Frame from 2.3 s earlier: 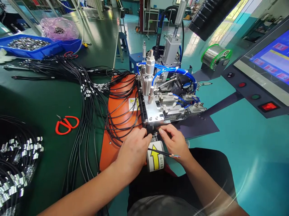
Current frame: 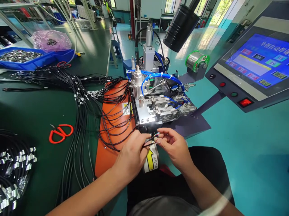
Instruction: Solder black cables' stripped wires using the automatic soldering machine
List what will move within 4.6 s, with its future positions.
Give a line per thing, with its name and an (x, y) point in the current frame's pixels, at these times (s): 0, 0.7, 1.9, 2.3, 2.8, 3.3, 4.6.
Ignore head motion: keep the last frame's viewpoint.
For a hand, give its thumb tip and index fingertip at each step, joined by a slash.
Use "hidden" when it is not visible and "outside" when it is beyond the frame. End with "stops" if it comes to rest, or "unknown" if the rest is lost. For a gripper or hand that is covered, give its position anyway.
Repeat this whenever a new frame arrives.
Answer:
left hand: (146, 144)/(150, 142) (147, 144)/(145, 149) (147, 144)/(147, 149) (147, 143)/(146, 148) (136, 148)/(145, 142) (134, 147)/(144, 141) (137, 145)/(142, 143)
right hand: (156, 140)/(157, 132) (159, 142)/(155, 135) (155, 132)/(157, 139) (155, 132)/(156, 139) (155, 131)/(154, 137) stops

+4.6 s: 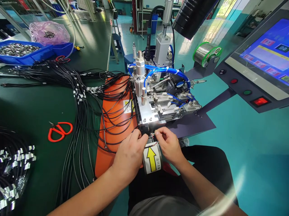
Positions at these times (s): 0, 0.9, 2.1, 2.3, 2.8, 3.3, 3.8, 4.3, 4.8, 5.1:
right hand: (156, 132)/(156, 136) (157, 131)/(156, 137) (157, 134)/(156, 140) (155, 139)/(154, 143) (157, 135)/(158, 140) (157, 134)/(156, 139) (158, 134)/(156, 138) (158, 133)/(153, 131) (157, 133)/(156, 136) (158, 132)/(157, 135)

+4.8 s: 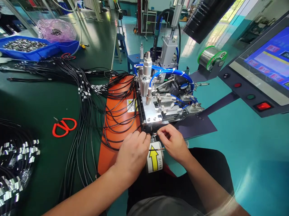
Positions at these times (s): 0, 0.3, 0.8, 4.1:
bundle of black cables: (121, 87) (121, 87) (121, 87) (96, 64)
left hand: (144, 144)/(148, 139) (139, 145)/(145, 143) (136, 155)/(145, 136) (92, 27)/(94, 41)
right hand: (160, 133)/(159, 136) (161, 132)/(160, 135) (148, 165)/(143, 164) unknown

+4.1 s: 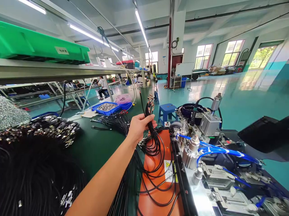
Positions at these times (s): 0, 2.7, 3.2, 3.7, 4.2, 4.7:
bundle of black cables: (153, 137) (159, 142) (163, 144) stops
left hand: (155, 115)/(153, 119) (167, 138)/(166, 133) (154, 129)/(151, 125) unknown

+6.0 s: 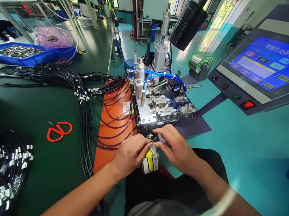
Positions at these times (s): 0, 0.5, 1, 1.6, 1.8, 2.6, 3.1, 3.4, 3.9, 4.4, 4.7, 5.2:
right hand: (159, 142)/(154, 137) (160, 143)/(158, 140) (159, 140)/(154, 144) (163, 139)/(157, 136) (162, 139)/(156, 138) (159, 144)/(157, 140) (157, 141)/(156, 142) (155, 143)/(151, 145) (156, 141)/(154, 141) (155, 141)/(152, 142) (153, 139)/(150, 139) (154, 142)/(154, 142)

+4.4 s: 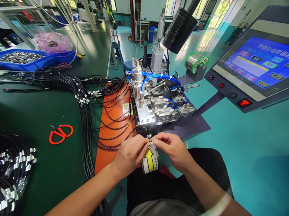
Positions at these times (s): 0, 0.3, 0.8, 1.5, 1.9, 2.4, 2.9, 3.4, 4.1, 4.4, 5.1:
left hand: (148, 147)/(149, 146) (147, 144)/(148, 145) (147, 145)/(149, 144) (147, 145)/(149, 144) (147, 144)/(149, 143) (147, 144)/(149, 143) (147, 143)/(148, 143) (142, 139)/(146, 139) (141, 139)/(146, 139) (141, 139)/(146, 139) (137, 142)/(145, 140)
right hand: (154, 141)/(151, 142) (152, 139)/(149, 139) (153, 142)/(153, 142) (150, 136)/(149, 140) (158, 137)/(156, 136) (156, 136)/(156, 140) (155, 135)/(156, 139) (154, 133)/(155, 138) stops

